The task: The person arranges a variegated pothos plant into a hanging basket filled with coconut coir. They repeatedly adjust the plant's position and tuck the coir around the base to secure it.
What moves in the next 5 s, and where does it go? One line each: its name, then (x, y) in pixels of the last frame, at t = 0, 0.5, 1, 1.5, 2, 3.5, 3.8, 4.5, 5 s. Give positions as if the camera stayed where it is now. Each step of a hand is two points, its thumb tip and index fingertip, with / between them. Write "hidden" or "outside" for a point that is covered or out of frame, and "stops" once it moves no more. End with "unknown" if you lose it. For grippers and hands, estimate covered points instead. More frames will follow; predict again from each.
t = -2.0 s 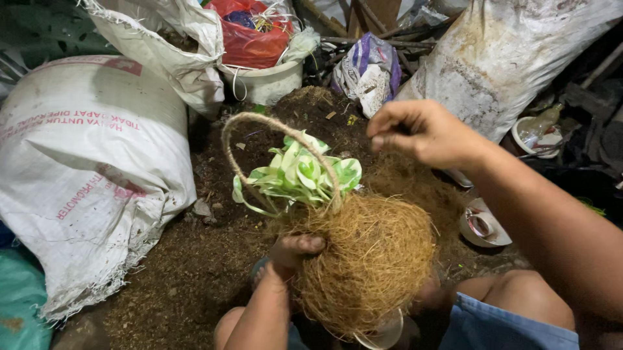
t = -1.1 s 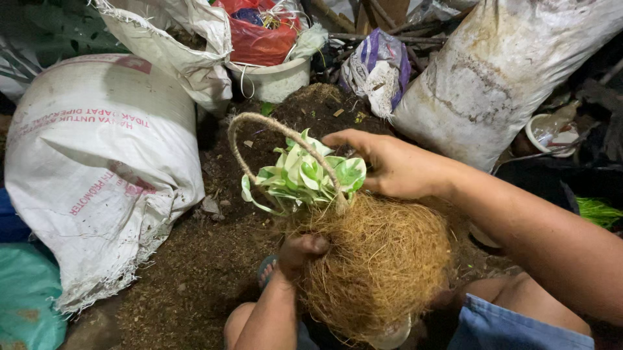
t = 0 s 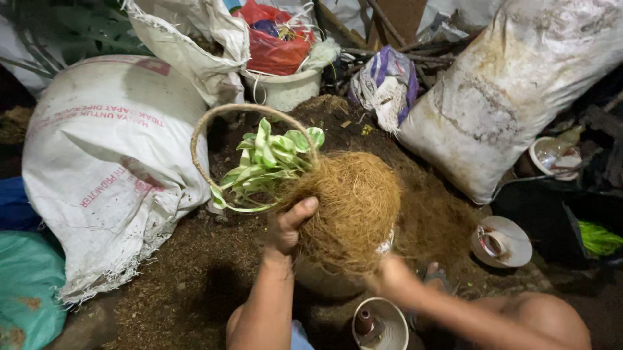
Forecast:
coir hanging basket with variegated pothos: (324, 192) (334, 222) (312, 186) (329, 208) (309, 187) (326, 203) (300, 181) (348, 208) (300, 183)
left hand: (306, 206)/(310, 189) (322, 238)/(336, 217) (319, 201)/(318, 179) (318, 226)/(328, 188) (325, 189)/(322, 178) (323, 209)/(323, 180) (269, 190)/(289, 177) (323, 206)/(332, 189) (290, 181)/(296, 172)
right hand: (363, 280)/(368, 277) (369, 168)/(364, 163) (347, 317)/(347, 307) (346, 189)/(341, 185) (348, 266)/(345, 268) (357, 166)/(354, 161) (317, 250)/(315, 249) (390, 163)/(387, 163) (364, 283)/(355, 264)

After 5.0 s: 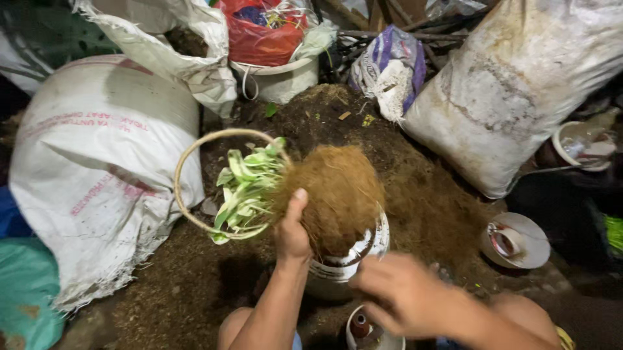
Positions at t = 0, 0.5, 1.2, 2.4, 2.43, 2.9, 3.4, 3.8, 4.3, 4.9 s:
coir hanging basket with variegated pothos: (310, 194) (362, 234) (330, 211) (349, 245) (349, 248) (339, 236) (281, 209) (241, 218) (296, 212) (293, 194)
left hand: (298, 194)/(306, 182) (331, 242)/(347, 210) (314, 206)/(326, 191) (326, 255)/(341, 211) (326, 258)/(345, 217) (308, 241)/(330, 209) (266, 217)/(271, 182) (201, 229)/(219, 186) (254, 203)/(276, 186) (264, 192)/(284, 173)
right hand: (373, 307)/(363, 287) (402, 179)/(400, 175) (419, 211)/(408, 194) (410, 206)/(400, 200) (400, 205)/(390, 200) (357, 252)/(351, 252) (373, 251)/(368, 259) (428, 188)/(435, 193) (374, 217)/(362, 201) (348, 302)/(343, 293)

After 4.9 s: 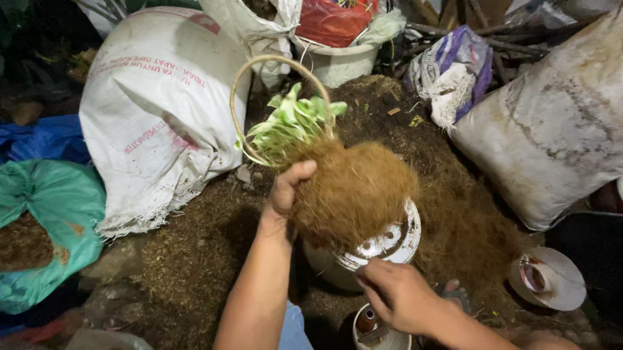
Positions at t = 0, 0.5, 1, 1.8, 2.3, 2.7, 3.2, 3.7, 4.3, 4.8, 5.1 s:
coir hanging basket with variegated pothos: (336, 173) (381, 238) (348, 193) (382, 230) (372, 230) (376, 236) (366, 208) (364, 223) (361, 203) (355, 206) (371, 240)
left hand: (310, 164)/(331, 151) (360, 237)/(390, 209) (337, 196)/(355, 173) (374, 230)/(362, 205) (360, 225)/(361, 219) (341, 239)/(366, 222) (347, 206)/(352, 181) (341, 192)/(356, 206) (338, 205)/(347, 181) (357, 211)/(352, 181) (351, 233)/(357, 202)
right hand: (365, 290)/(362, 280) (418, 211)/(413, 196) (362, 306)/(355, 293) (393, 226)/(379, 218) (419, 208)/(410, 209) (433, 186)/(426, 189) (347, 286)/(343, 280) (411, 230)/(403, 216) (347, 267)/(344, 261) (398, 235)/(390, 223) (396, 207)/(392, 203)

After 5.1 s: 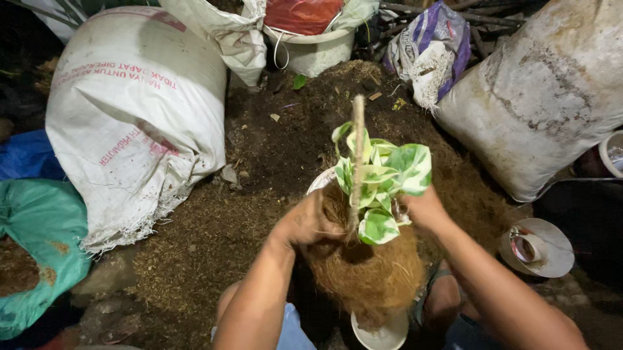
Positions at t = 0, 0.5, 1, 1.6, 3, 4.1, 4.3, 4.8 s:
coir hanging basket with variegated pothos: (368, 231) (349, 191) (367, 229) (337, 178) (383, 239) (366, 235) (356, 208) (365, 210)
left hand: (348, 225)/(352, 193) (347, 198)/(335, 173) (354, 234)/(362, 205) (318, 181)/(318, 146) (355, 246)/(367, 189) (329, 228)/(349, 202) (325, 207)/(344, 182) (365, 220)/(366, 197)
right hand: (392, 195)/(388, 191) (349, 283)/(346, 278) (399, 194)/(395, 185) (364, 307)/(359, 295) (412, 192)/(406, 177) (388, 187)/(384, 180) (359, 243)/(357, 238) (422, 211)/(416, 202)

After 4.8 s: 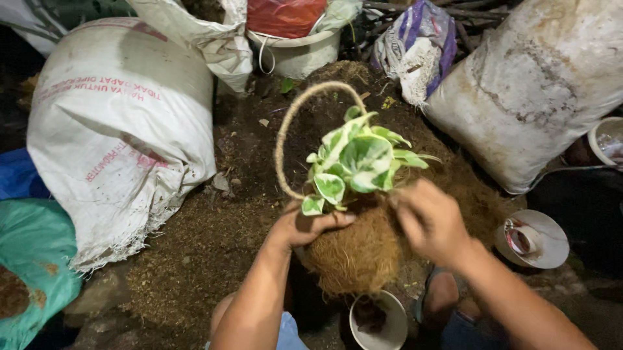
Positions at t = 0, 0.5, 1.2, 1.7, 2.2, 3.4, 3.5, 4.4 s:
coir hanging basket with variegated pothos: (352, 212) (339, 181) (357, 227) (339, 197) (347, 217) (367, 222) (362, 226) (337, 195)
left hand: (352, 222)/(352, 199) (338, 183)/(327, 166) (335, 231)/(345, 183) (324, 202)/(334, 172) (315, 216)/(336, 202) (352, 224)/(353, 223) (345, 222)/(349, 217) (312, 199)/(313, 171)
right hand: (407, 210)/(402, 202) (340, 280)/(339, 275) (384, 211)/(381, 205) (395, 292)/(379, 269) (359, 229)/(354, 222) (404, 179)/(397, 179) (405, 182)/(399, 180) (394, 285)/(381, 267)

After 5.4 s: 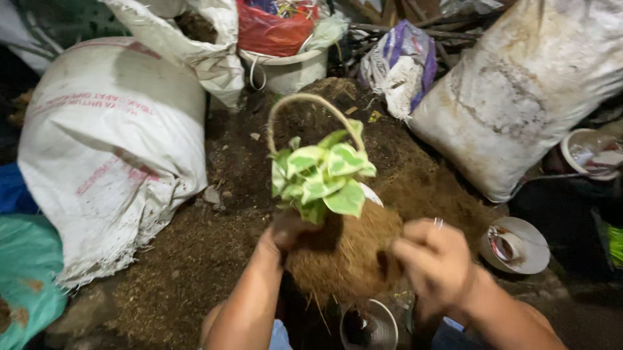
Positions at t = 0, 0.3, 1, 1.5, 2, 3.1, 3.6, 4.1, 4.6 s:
coir hanging basket with variegated pothos: (337, 222) (352, 248) (342, 217) (339, 214) (348, 224) (358, 223) (333, 194) (353, 231) (348, 217)
left hand: (321, 225)/(325, 194) (331, 217)/(337, 189) (315, 216)/(322, 200) (309, 210)/(325, 194) (318, 224)/(324, 210) (345, 228)/(348, 217) (333, 195)/(328, 189) (305, 239)/(329, 197) (348, 215)/(321, 212)
right hand: (406, 251)/(395, 242) (363, 215)/(362, 214) (407, 248)/(393, 231) (348, 254)/(344, 249) (399, 215)/(393, 203) (387, 190)/(385, 180) (337, 289)/(333, 282) (383, 189)/(376, 185) (390, 190)/(385, 190)

